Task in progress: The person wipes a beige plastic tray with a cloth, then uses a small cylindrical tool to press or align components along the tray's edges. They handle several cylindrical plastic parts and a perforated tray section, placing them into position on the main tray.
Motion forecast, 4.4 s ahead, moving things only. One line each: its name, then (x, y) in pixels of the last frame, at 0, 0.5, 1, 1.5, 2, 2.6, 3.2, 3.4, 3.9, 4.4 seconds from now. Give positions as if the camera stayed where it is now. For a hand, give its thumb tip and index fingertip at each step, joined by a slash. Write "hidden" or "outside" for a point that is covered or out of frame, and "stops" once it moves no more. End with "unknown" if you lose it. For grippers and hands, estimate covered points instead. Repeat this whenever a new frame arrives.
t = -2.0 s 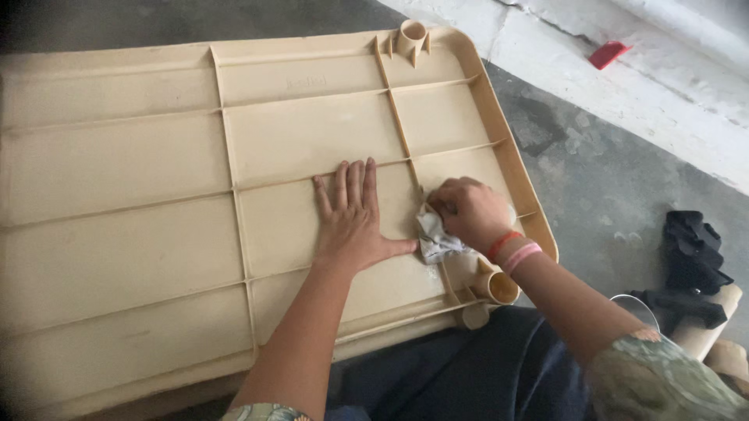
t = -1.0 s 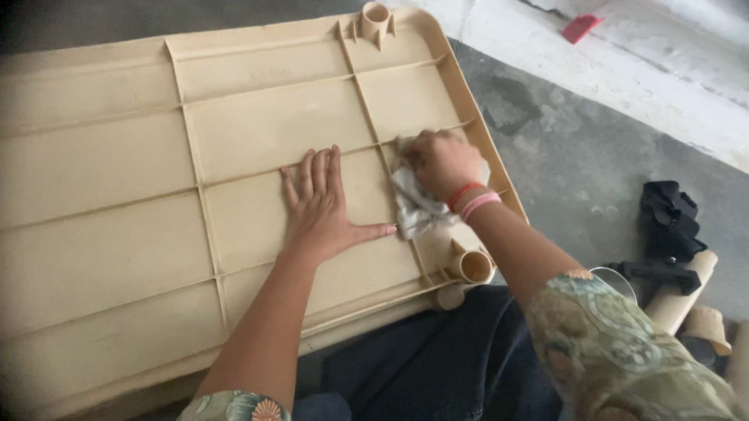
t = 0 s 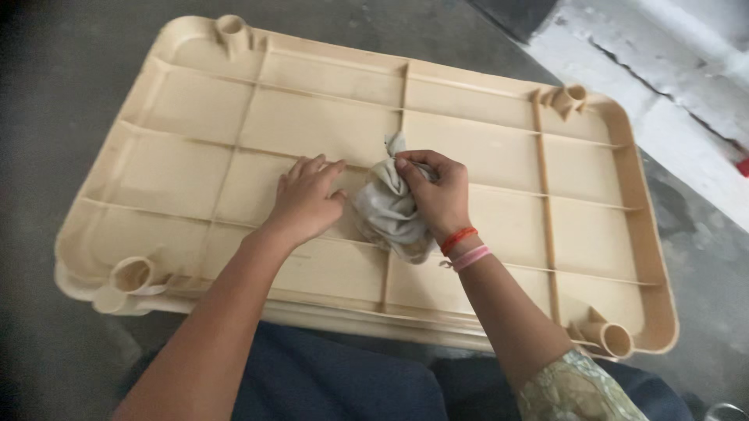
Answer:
grey-white cloth: (392, 205) (317, 185) (328, 213) (334, 206) (350, 178) (325, 178) (376, 138) (315, 124) (357, 167) (404, 180)
left hand: (342, 197)/(339, 164) (236, 141)/(239, 144) (256, 143)/(248, 149) (265, 138)/(260, 154) (251, 135)/(254, 138) (267, 132)/(256, 140) (304, 154)/(257, 138) (285, 161)/(263, 143) (297, 145)/(259, 133) (318, 204)/(324, 205)
right hand: (400, 164)/(399, 159) (285, 208)/(282, 168) (307, 242)/(278, 209) (313, 231)/(279, 190) (344, 199)/(330, 155) (275, 200)/(263, 179) (361, 124)/(368, 87) (306, 128)/(301, 82) (351, 152)/(333, 132) (415, 150)/(390, 133)

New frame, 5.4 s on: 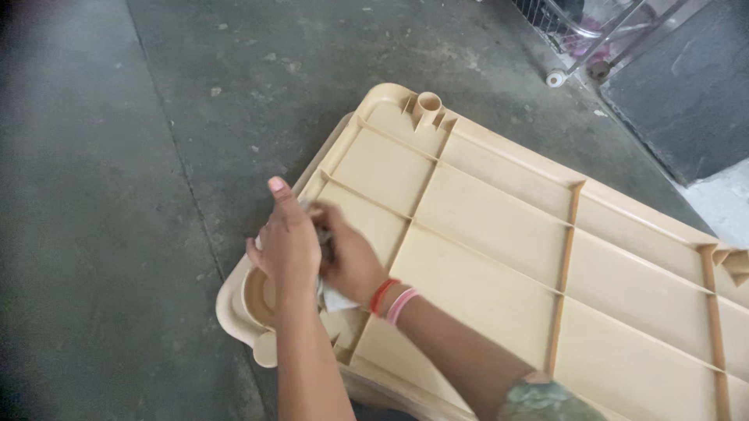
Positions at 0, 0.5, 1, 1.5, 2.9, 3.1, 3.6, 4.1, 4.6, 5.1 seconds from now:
grey-white cloth: (330, 275) (326, 211) (331, 206) (325, 210) (342, 200) (318, 213) (312, 210) (324, 208) (285, 276) (282, 245)
left hand: (271, 179)/(281, 199) (271, 176)/(303, 203) (293, 173)/(305, 202) (293, 175)/(306, 194) (207, 206)/(258, 202) (209, 209)/(279, 214) (200, 208)/(278, 213) (183, 220)/(268, 201) (204, 213)/(279, 206) (197, 214)/(276, 215)
right hand: (305, 250)/(309, 198) (322, 197)/(342, 176) (306, 208)/(328, 185) (308, 206)/(330, 182) (343, 172)/(389, 144) (313, 205)/(334, 147) (310, 197)/(325, 144) (319, 193)/(345, 160) (279, 296)/(267, 251) (285, 236)/(299, 192)

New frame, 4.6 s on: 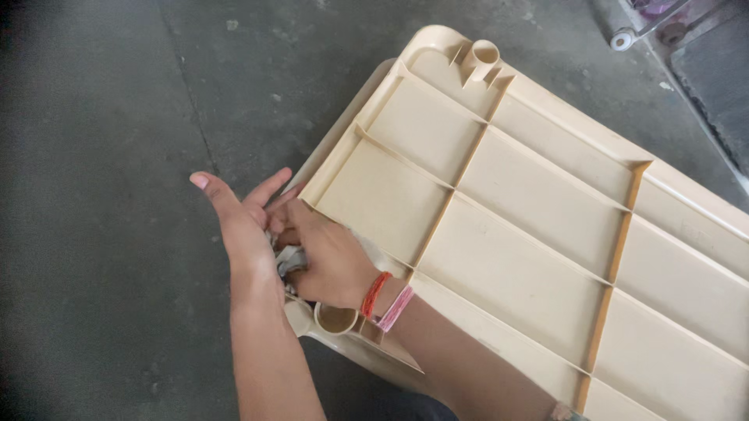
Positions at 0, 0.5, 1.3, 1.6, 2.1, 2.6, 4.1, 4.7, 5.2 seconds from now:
grey-white cloth: (290, 260) (288, 222) (297, 269) (409, 195) (449, 123) (383, 80) (359, 97) (417, 52) (422, 67)
left hand: (196, 181)/(286, 175) (188, 180)/(282, 184) (156, 174)/(259, 164) (151, 169)/(244, 161) (365, 143)/(322, 113) (364, 152)/(336, 110) (362, 146)/(332, 105) (363, 151)/(337, 107) (362, 156)/(336, 112)
right hand: (282, 281)/(270, 230) (291, 211)/(311, 161) (304, 264)/(286, 171) (406, 167)/(426, 110) (467, 84)/(498, 64) (376, 99)/(402, 35) (355, 85)/(373, 22) (423, 24)/outside (418, 79)/(429, 38)

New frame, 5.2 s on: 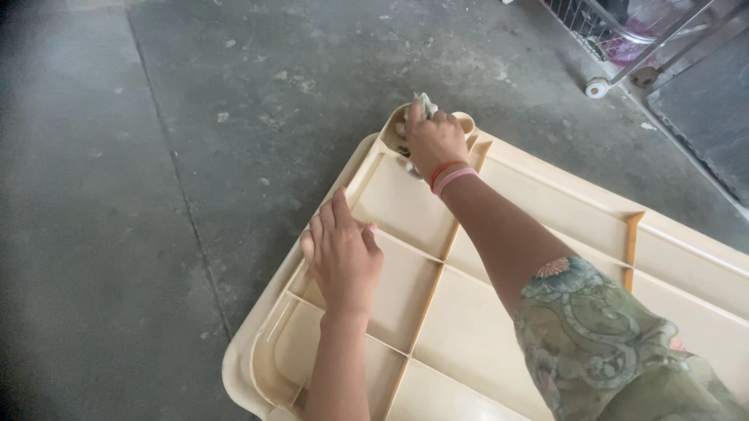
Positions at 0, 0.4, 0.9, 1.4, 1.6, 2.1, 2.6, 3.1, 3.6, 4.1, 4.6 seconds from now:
grey-white cloth: (417, 129) (437, 170) (387, 130) (381, 129) (399, 125) (480, 136) (492, 146) (569, 182) (525, 162) (592, 200) (563, 189)
left hand: (369, 228)/(340, 191) (371, 228)/(343, 192) (374, 226)/(346, 188) (370, 224)/(342, 187) (371, 226)/(344, 186) (372, 228)/(343, 190) (362, 234)/(328, 196) (444, 230)/(404, 189) (523, 221)/(484, 172) stops
right hand: (414, 140)/(420, 103) (445, 167)/(445, 133) (381, 110)/(387, 101) (382, 127)/(380, 115) (403, 100)/(402, 93) (507, 146)/(508, 123) (520, 159)/(517, 153) (602, 194)/(597, 184) (528, 154)/(531, 150) (608, 191)/(604, 187) (567, 183)/(567, 180)

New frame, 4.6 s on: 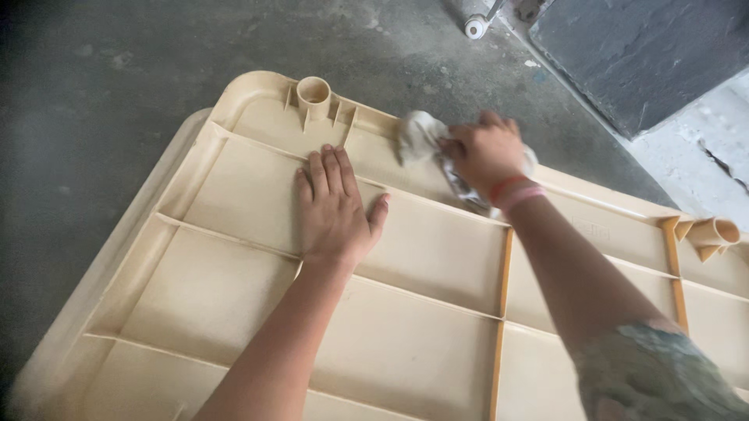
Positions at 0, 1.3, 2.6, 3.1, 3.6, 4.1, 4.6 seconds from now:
grey-white cloth: (445, 154) (354, 123) (377, 129) (624, 211) (383, 130) (546, 182) (603, 224)
right hand: (446, 146)/(450, 143) (353, 97)/(359, 103) (382, 120)/(384, 122) (641, 205)/(642, 207) (382, 117)/(389, 122) (575, 176)/(571, 178) (632, 262)/(620, 237)

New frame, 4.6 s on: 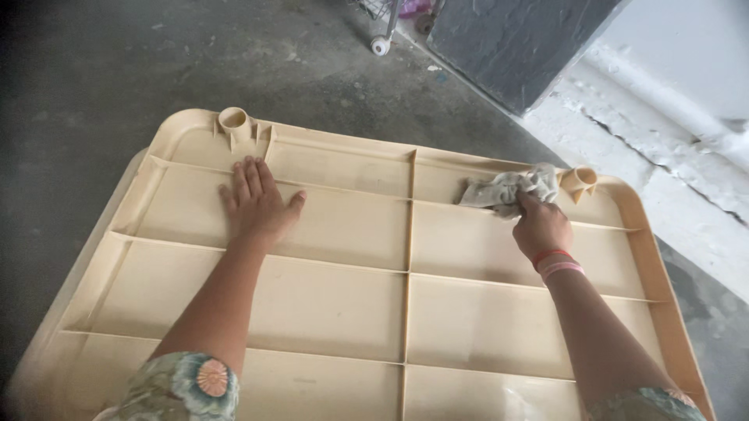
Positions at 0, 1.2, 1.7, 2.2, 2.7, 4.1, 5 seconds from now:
grey-white cloth: (513, 191) (414, 306) stops
left hand: (304, 195)/(257, 161) outside outside outside (689, 420)/(622, 351) outside/(587, 407) outside/(588, 409)
right hand: (528, 215)/(517, 197) outside outside outside outside outside/(633, 377) outside/(616, 351)

